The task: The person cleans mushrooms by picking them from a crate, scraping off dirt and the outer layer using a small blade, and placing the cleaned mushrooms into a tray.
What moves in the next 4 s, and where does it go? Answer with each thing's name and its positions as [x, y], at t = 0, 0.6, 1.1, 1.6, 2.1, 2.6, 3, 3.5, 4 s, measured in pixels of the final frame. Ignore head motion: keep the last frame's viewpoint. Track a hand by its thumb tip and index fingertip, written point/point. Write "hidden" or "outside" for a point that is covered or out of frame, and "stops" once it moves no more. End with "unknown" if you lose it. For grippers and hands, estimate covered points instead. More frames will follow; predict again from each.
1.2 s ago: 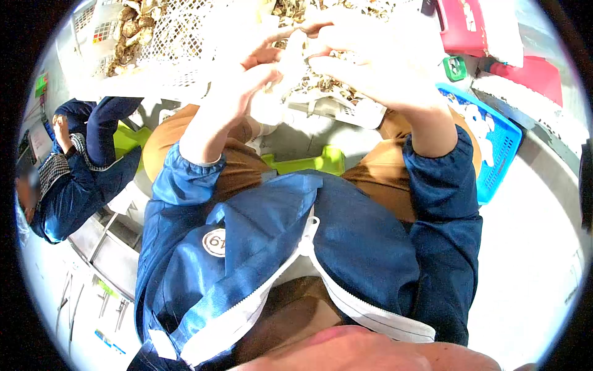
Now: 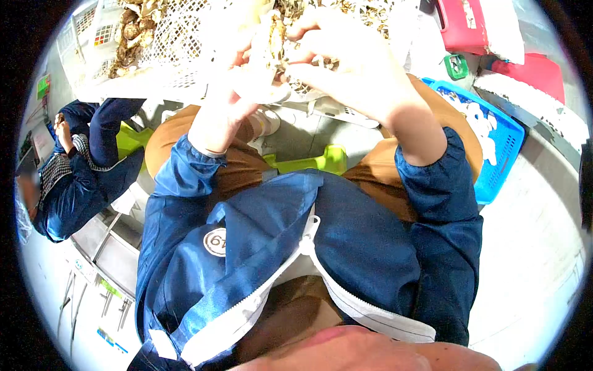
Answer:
large white mushroom: [267, 63] [269, 65] [268, 76] [279, 89] [265, 76] [270, 80] [264, 83] [264, 87] [242, 65]
small metal blade: hidden [307, 25] [307, 36] [307, 42] [311, 29] [316, 18] [294, 55] [318, 21] hidden
left hand: [245, 48]/[269, 35] [254, 45]/[275, 33] [251, 52]/[274, 37] [288, 66]/[298, 49] [248, 38]/[280, 33] [257, 44]/[292, 44] [250, 44]/[287, 39] [255, 48]/[292, 45] [217, 32]/[255, 22]
right hand: [302, 67]/[306, 57] [324, 28]/[329, 23] [324, 40]/[334, 38] [323, 42]/[332, 40] [290, 79]/[300, 72] [336, 19]/[345, 18] [310, 60]/[314, 47] [329, 29]/[333, 29] [339, 9]/[347, 7]

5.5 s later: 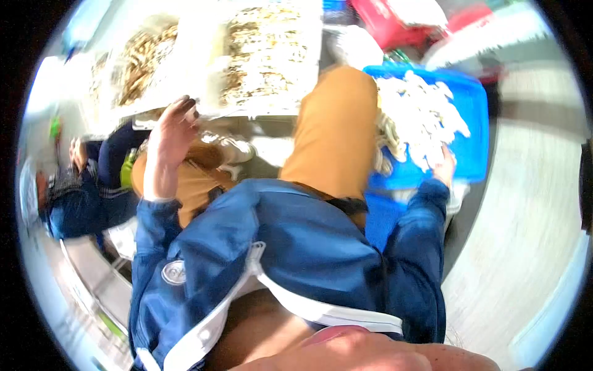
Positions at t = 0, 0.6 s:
left hand: [173, 106]/[187, 99] [129, 70]/[127, 63]
right hand: [441, 156]/[443, 148] outside

